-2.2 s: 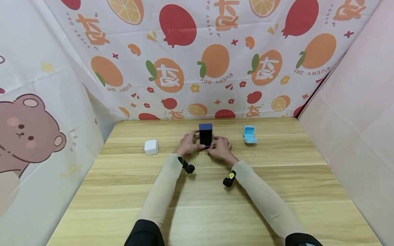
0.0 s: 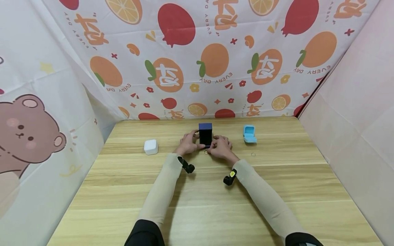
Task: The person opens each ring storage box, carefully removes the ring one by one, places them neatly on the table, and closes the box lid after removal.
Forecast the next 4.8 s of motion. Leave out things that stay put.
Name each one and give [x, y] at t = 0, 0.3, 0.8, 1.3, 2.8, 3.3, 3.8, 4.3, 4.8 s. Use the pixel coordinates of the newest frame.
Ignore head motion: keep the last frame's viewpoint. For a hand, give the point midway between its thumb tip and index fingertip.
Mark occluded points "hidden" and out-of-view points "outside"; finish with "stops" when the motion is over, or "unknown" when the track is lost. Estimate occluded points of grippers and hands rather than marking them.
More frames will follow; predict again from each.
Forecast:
left hand: [191, 137] [191, 137] [191, 137] [191, 138] [184, 135] [180, 134] [174, 134] [169, 134] [160, 134]
right hand: [199, 151] [199, 151] [199, 150] [199, 147] [202, 134] [202, 125] [198, 122] [192, 121] [185, 121]

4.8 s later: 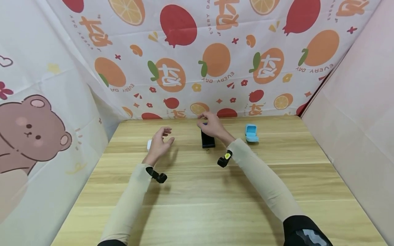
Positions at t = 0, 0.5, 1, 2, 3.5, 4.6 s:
white ring box: [150, 145] [150, 145] [150, 145] [155, 145] [163, 145] [164, 146]
left hand: [162, 133] [151, 132] [143, 135] [142, 146] [152, 147] [152, 149]
right hand: [187, 121] [178, 124] [173, 129] [163, 140] [153, 147] [153, 149]

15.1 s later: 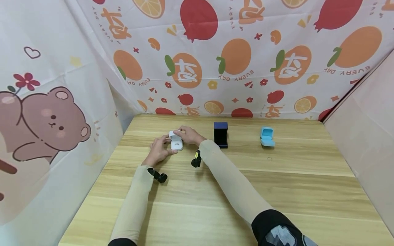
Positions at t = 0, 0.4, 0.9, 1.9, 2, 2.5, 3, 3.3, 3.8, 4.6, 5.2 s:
right hand: [165, 133] [165, 133] [165, 133] [167, 132] [168, 132] [170, 141] [170, 143] [170, 144] stops

